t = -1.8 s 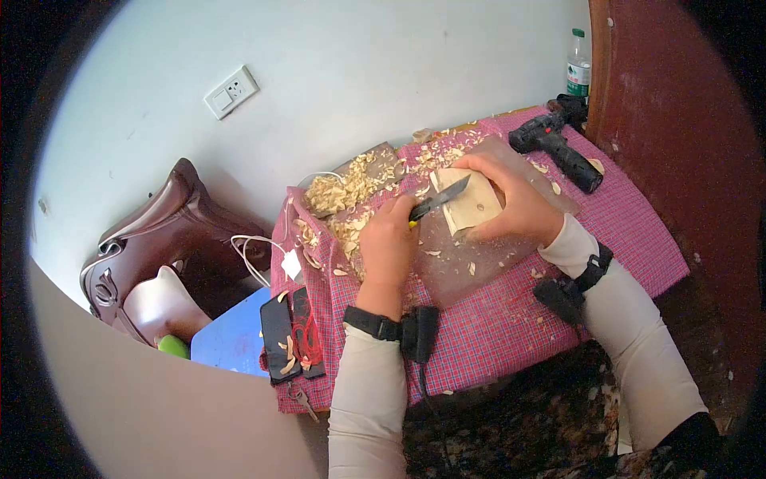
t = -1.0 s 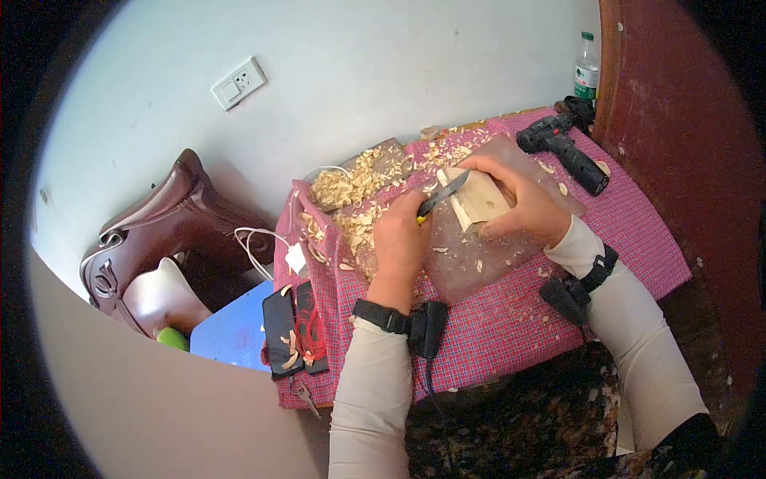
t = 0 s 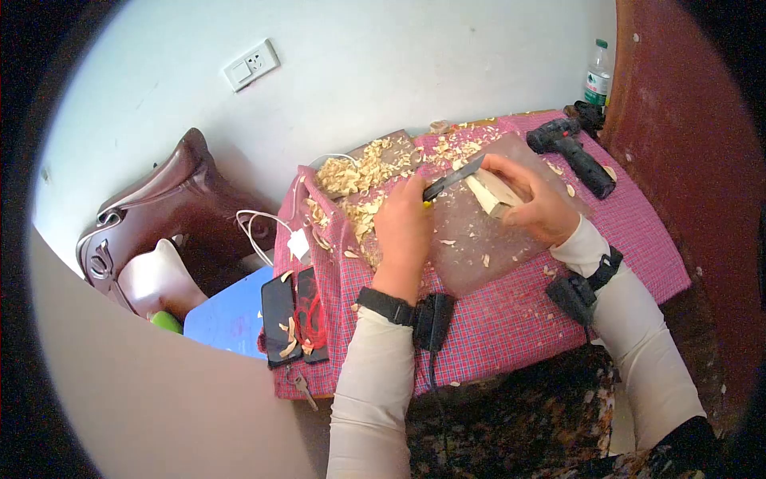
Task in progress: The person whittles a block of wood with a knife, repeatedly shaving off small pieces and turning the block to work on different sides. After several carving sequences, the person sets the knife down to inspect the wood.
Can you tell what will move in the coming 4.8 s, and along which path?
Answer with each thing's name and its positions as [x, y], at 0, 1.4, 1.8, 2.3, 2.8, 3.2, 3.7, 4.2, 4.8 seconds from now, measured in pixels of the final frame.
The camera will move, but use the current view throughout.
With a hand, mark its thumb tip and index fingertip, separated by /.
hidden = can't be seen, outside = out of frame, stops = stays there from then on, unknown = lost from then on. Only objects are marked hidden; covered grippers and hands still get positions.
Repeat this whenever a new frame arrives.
black and yellow utility knife: [436, 188] [437, 190] [432, 189] [432, 188] [431, 187] [407, 182] [457, 200] [405, 185] [448, 198]
pale wooden block: [491, 190] [490, 191] [494, 198] [493, 195] [496, 197] [513, 173] [484, 180] [498, 211] [487, 189]
left hand: [423, 202]/[421, 189] [426, 197]/[422, 188] [416, 195]/[418, 189] [414, 194]/[415, 186] [415, 196]/[413, 185] [403, 187]/[395, 181] [450, 206]/[449, 192] [407, 192]/[406, 182] [435, 204]/[436, 190]
right hand: [504, 222]/[475, 165] [502, 227]/[470, 169] [511, 232]/[475, 169] [512, 237]/[476, 168] [515, 237]/[473, 173] [530, 202]/[492, 142] [496, 222]/[478, 156] [513, 250]/[470, 177] [492, 226]/[478, 163]

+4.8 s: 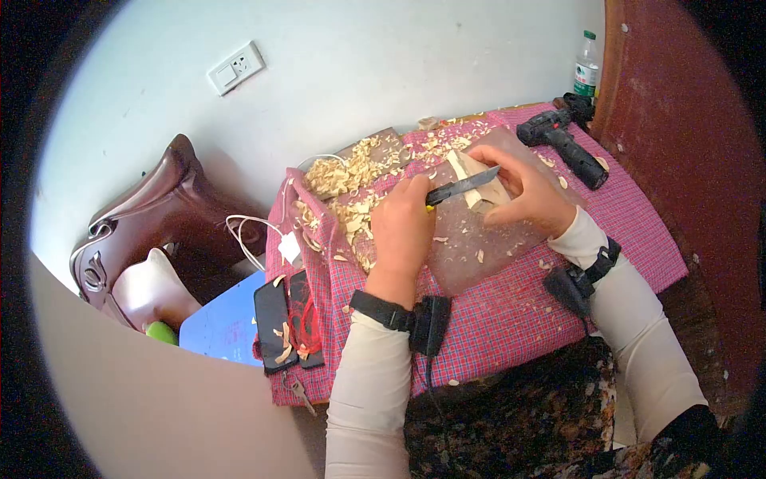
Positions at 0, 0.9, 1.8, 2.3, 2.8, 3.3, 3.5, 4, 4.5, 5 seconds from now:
black and yellow utility knife: [439, 194] [384, 186] [436, 196] [393, 187] [442, 197] [382, 183] [429, 187] [427, 185] [362, 180] [448, 199]
pale wooden block: [479, 183] [479, 206] [482, 188] [486, 209] [475, 187] [478, 201] [476, 180] [480, 192] [503, 243] [474, 176]
left hand: [426, 201]/[426, 186] [387, 206]/[383, 199] [425, 204]/[429, 187] [389, 204]/[382, 198] [437, 202]/[436, 186] [378, 193]/[374, 186] [424, 194]/[419, 182] [415, 192]/[411, 185] [367, 193]/[361, 186] [437, 203]/[438, 189]
right hand: [485, 221]/[468, 158] [492, 248]/[464, 173] [486, 222]/[475, 157] [502, 250]/[468, 175] [485, 222]/[466, 160] [502, 254]/[454, 178] [496, 216]/[461, 158] [495, 229]/[461, 165] [528, 286]/[462, 204] [489, 219]/[466, 157]

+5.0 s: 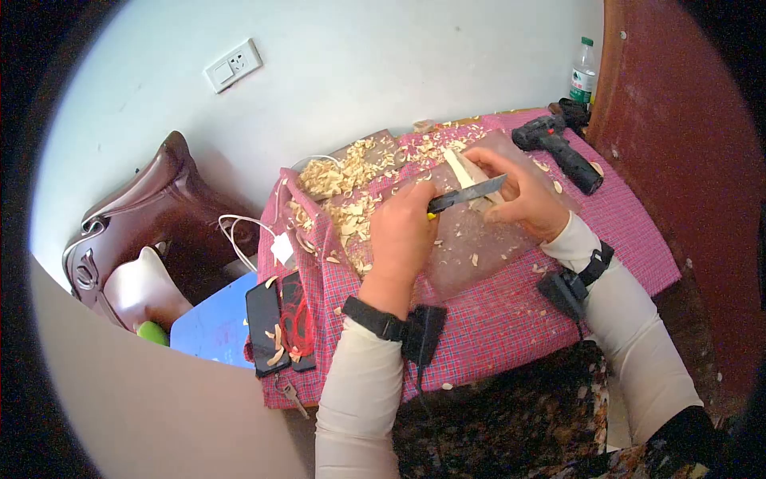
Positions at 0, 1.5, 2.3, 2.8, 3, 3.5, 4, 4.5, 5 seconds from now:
black and yellow utility knife: [444, 201] [441, 197] [393, 181] [396, 191] [401, 189] [408, 201] [436, 207] [407, 205] [393, 197]
pale wooden block: [472, 178] [478, 188] [495, 173] [482, 173] [477, 179] [473, 177] [487, 179] [482, 183] [480, 205]
left hand: [433, 206]/[434, 191] [435, 203]/[430, 192] [397, 183]/[384, 186] [411, 184]/[403, 183] [421, 190]/[417, 184] [418, 199]/[416, 189] [433, 213]/[440, 188] [414, 205]/[415, 183] [395, 202]/[388, 190]
right hand: [486, 222]/[463, 160] [497, 211]/[460, 163] [532, 173]/[465, 154] [526, 164]/[461, 158] [497, 188]/[460, 157] [471, 212]/[475, 149] [482, 211]/[490, 143] [482, 219]/[478, 157] [485, 238]/[472, 170]

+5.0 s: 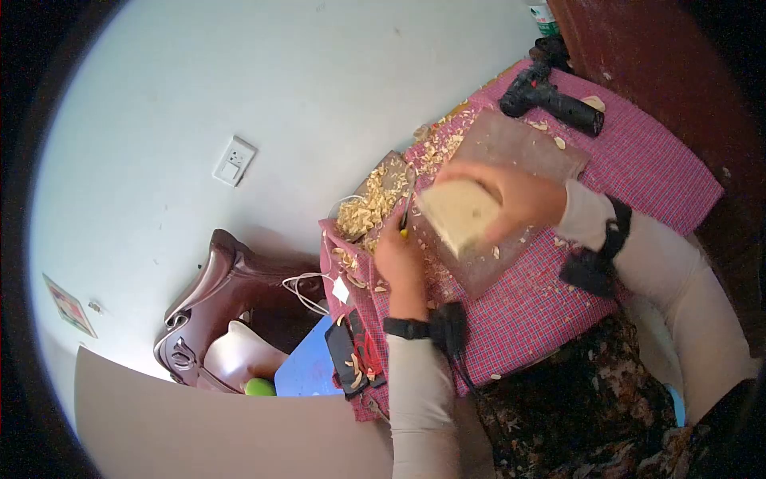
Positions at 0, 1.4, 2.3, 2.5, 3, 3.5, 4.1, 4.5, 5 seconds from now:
black and yellow utility knife: [405, 222] [396, 227] [425, 223] [398, 226] [408, 221] [429, 221] [430, 223] [418, 225] [412, 227]
pale wooden block: [460, 214] [456, 221] [453, 197] [452, 230] [453, 217] [453, 197] [457, 197] [461, 198] [463, 208]
left hand: [407, 226]/[399, 217] [401, 234]/[394, 224] [428, 222]/[420, 206] [401, 225]/[393, 217] [414, 217]/[408, 212] [433, 220]/[426, 208] [429, 227]/[422, 209] [412, 227]/[405, 212] [411, 226]/[403, 211]
right hand: [472, 244]/[442, 183] [476, 245]/[436, 198] [468, 226]/[439, 178] [470, 246]/[432, 200] [469, 246]/[433, 201] [466, 217]/[438, 178] [472, 230]/[443, 170] [475, 230]/[449, 180] [479, 241]/[449, 191]

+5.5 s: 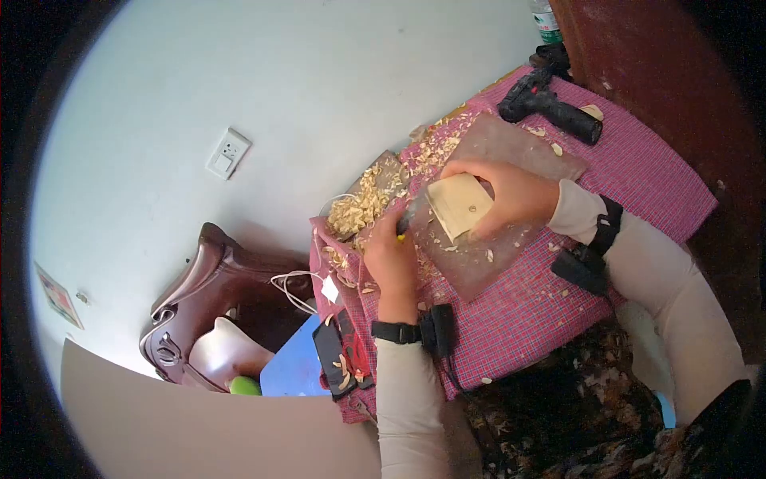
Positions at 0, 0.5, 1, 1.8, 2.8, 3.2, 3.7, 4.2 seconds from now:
black and yellow utility knife: [403, 224] [390, 225] [415, 217] [390, 216] [442, 181] [459, 189] [442, 190] [434, 192]
pale wooden block: [460, 204] [453, 209] [456, 207] [446, 229] [449, 183] [468, 181] [471, 188] [473, 193]
left hand: [405, 227]/[397, 213] [398, 230]/[388, 215] [412, 226]/[404, 213] [394, 231]/[387, 224] [444, 198]/[432, 183] [457, 204]/[448, 193] [438, 201]/[429, 198] [424, 203]/[420, 204]
right hand: [479, 239]/[445, 187] [472, 246]/[435, 190] [470, 239]/[435, 184] [478, 252]/[422, 211] [464, 179]/[438, 173] [482, 186]/[456, 171] [485, 205]/[456, 174] [492, 210]/[454, 173]

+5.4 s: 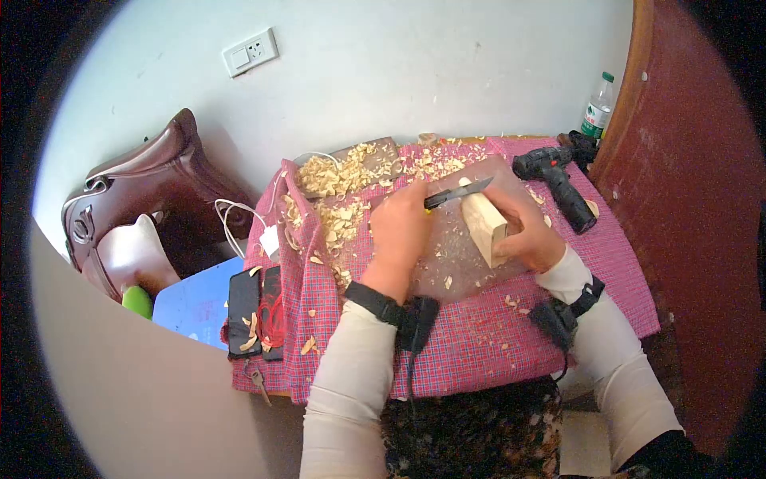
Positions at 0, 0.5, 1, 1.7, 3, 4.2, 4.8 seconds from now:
black and yellow utility knife: [437, 199] [391, 188] [448, 214] [426, 199] [455, 216] [445, 208] [458, 217]
pale wooden block: [483, 224] [482, 234] [482, 206] [480, 221] [485, 203] [492, 217] [484, 208]
left hand: [429, 203]/[423, 197] [396, 198]/[390, 193] [439, 220]/[439, 207] [417, 204]/[413, 194] [449, 221]/[448, 209] [439, 211]/[435, 201] [449, 220]/[447, 209]
right hand: [494, 247]/[473, 187] [497, 277]/[467, 199] [491, 246]/[483, 180] [488, 260]/[478, 189] [489, 240]/[490, 177] [503, 248]/[478, 188] [495, 253]/[485, 182]

